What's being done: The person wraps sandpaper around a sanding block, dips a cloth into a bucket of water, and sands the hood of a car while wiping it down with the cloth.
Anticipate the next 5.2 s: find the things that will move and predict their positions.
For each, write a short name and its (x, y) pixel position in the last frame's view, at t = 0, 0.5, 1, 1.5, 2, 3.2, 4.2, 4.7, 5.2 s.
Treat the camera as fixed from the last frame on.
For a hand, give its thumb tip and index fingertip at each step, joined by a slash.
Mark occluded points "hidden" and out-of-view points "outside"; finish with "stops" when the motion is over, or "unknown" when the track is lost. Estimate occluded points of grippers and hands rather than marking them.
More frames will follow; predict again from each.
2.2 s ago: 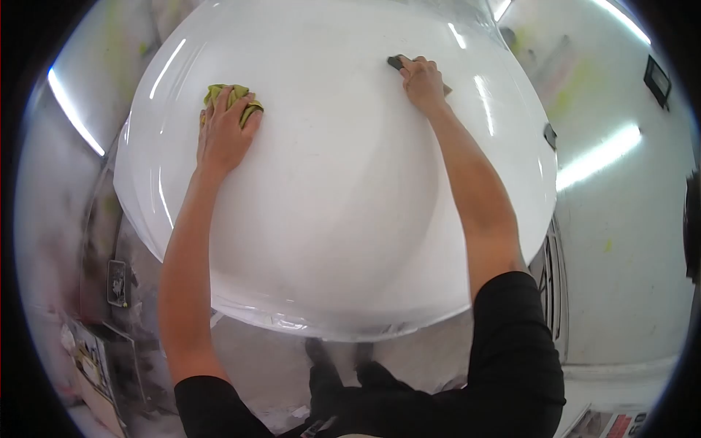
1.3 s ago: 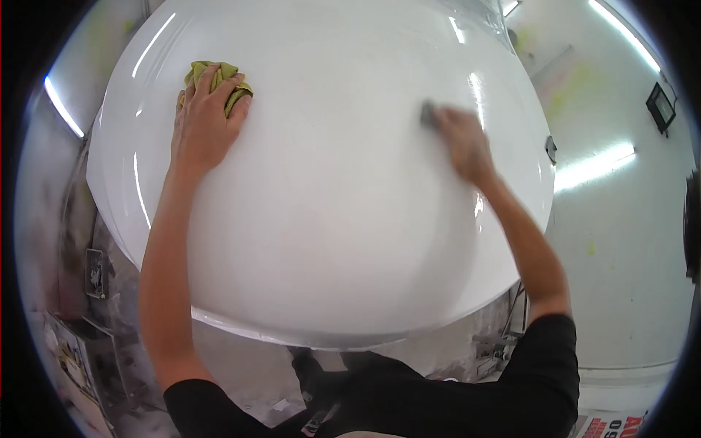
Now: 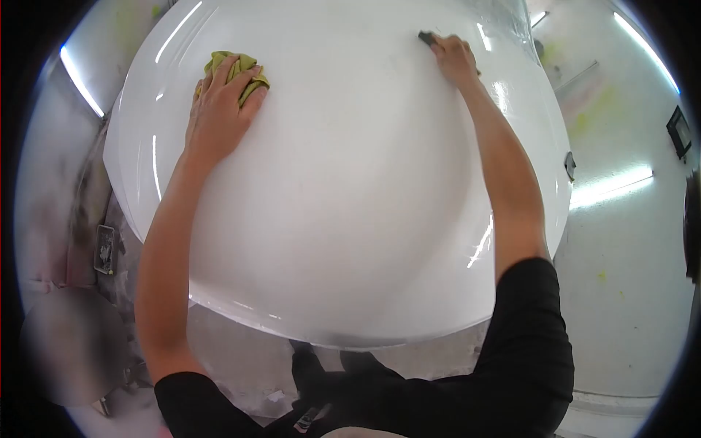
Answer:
yellow-green cloth: (234, 74) (235, 75) (235, 73) (236, 72) (235, 72) (234, 75) (241, 62) (239, 59) (236, 75)
sanding block wrapped in sandpaper: (441, 49) (442, 43) (461, 52) (480, 69) (484, 79) (458, 75) (500, 156) (483, 215) (511, 171)
left hand: (258, 90)/(253, 68) (259, 88)/(252, 68) (258, 83)/(251, 64) (255, 85)/(250, 65) (257, 83)/(251, 63) (258, 84)/(252, 65) (261, 73)/(254, 52) (256, 73)/(251, 52) (256, 81)/(248, 61)
right hand: (438, 47)/(435, 37) (438, 44)/(435, 34) (456, 47)/(453, 36) (475, 65)/(472, 56) (480, 76)/(473, 65) (454, 82)/(450, 66) (474, 139)/(476, 120) (476, 223)/(477, 203) (505, 171)/(507, 153)

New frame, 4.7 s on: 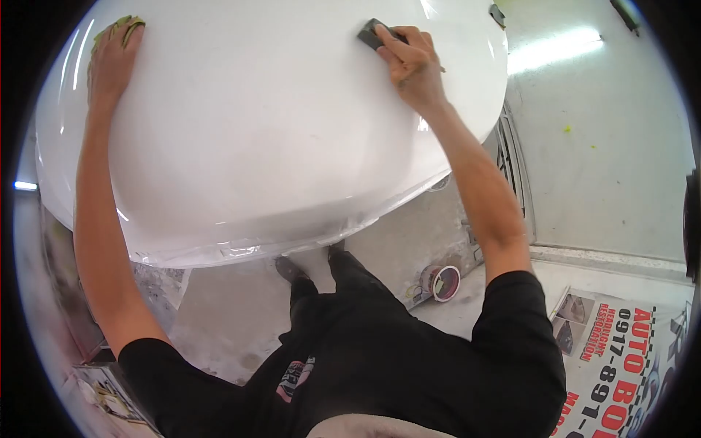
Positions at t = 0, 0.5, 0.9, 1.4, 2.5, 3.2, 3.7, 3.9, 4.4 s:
sanding block wrapped in sandpaper: (390, 44) (414, 9) (424, 8) (427, 4) outside outside outside outside outside
right hand: (386, 56)/(378, 34) (408, 10)/outside (421, 11)/(413, 0) (426, 9)/outside outside outside outside outside outside

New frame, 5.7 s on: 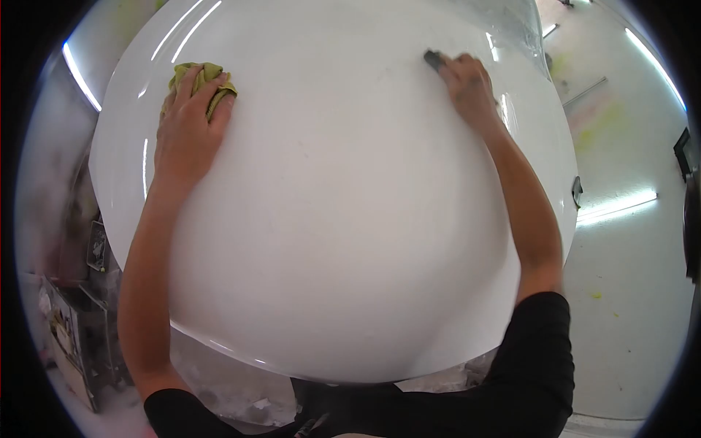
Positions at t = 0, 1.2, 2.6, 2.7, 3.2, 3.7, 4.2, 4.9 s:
sanding block wrapped in sandpaper: (448, 70) (464, 71) (453, 44) (460, 65) (472, 68) (490, 78) (488, 68) (492, 147)
right hand: (443, 71)/(439, 57) (459, 75)/(456, 63) (445, 41)/(447, 38) (457, 66)/(454, 57) (470, 68)/(466, 57) (487, 79)/(483, 68) (484, 67)/(481, 61) (489, 154)/(483, 130)

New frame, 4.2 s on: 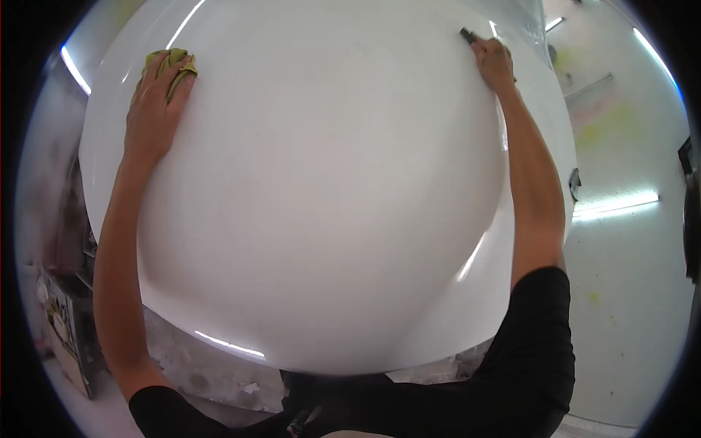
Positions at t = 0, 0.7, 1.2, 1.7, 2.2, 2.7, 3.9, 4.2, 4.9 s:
sanding block wrapped in sandpaper: (481, 47) (475, 128) (442, 184) (476, 156) (502, 113) (513, 81) (527, 148) (511, 74) (525, 119)
right hand: (477, 45)/(474, 39) (474, 136)/(467, 109) (447, 195)/(432, 172) (480, 165)/(470, 138) (494, 113)/(491, 96) (504, 74)/(501, 68) (525, 159)/(523, 137) (504, 72)/(502, 63) (518, 122)/(516, 106)

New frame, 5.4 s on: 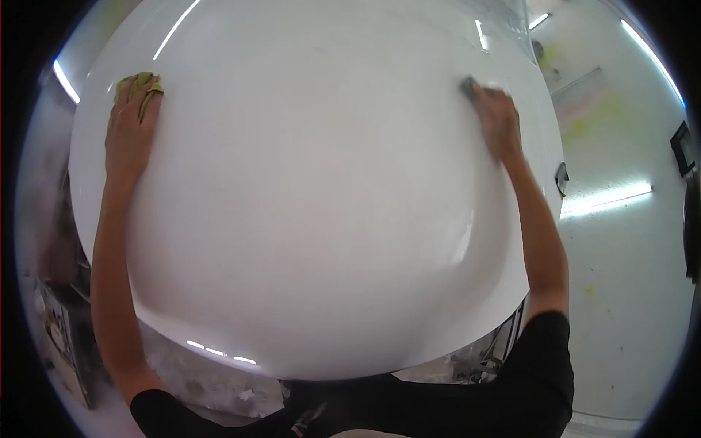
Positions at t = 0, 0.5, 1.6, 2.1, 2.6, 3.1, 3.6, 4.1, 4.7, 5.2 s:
yellow-green cloth: (138, 92) (138, 92) (139, 91) (138, 91) (148, 82) (146, 82) (148, 80) (151, 77) (158, 79) (344, 193)
sanding block wrapped in sandpaper: (481, 96) (476, 106) (509, 148) (510, 158) stops
left hand: (153, 94)/(147, 80) (152, 93)/(147, 77) (154, 90)/(152, 75) (156, 90)/(150, 74) (163, 86)/(161, 69) (161, 84)/(159, 70) (164, 83)/(162, 68) (167, 78)/(163, 63) (173, 79)/(171, 62) (376, 248)/(379, 200)
right hand: (477, 103)/(473, 84) (475, 113)/(468, 94) (502, 152)/(502, 133) (500, 112)/(494, 97) (456, 111)/(440, 87) (395, 46)/(411, 37) (407, 129)/(421, 115) (391, 320)/(429, 296) (392, 267)/(428, 239) (434, 356)/(473, 324)

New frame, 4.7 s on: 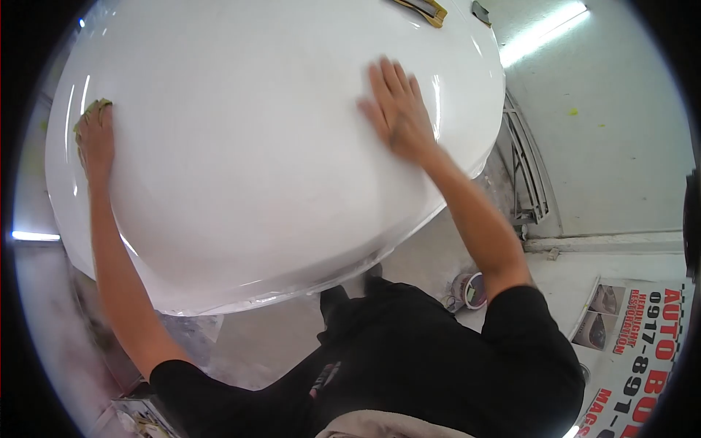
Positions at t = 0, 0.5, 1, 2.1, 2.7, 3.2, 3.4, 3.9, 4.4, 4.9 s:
yellow-green cloth: (94, 116) (279, 48) (465, 61) (486, 36) (484, 34) outside outside outside outside outside
sanding block wrapped in sandpaper: (422, 9) (422, 9) (422, 9) outside outside outside outside outside outside outside
left hand: (106, 107)/(97, 101) (327, 72)/(309, 40) (500, 46)/(479, 18) outside outside outside outside outside outside outside
right hand: (360, 105)/(376, 69) (445, 158)/(456, 105) (478, 82)/(483, 43) outside (493, 48)/(491, 33) outside outside outside outside outside

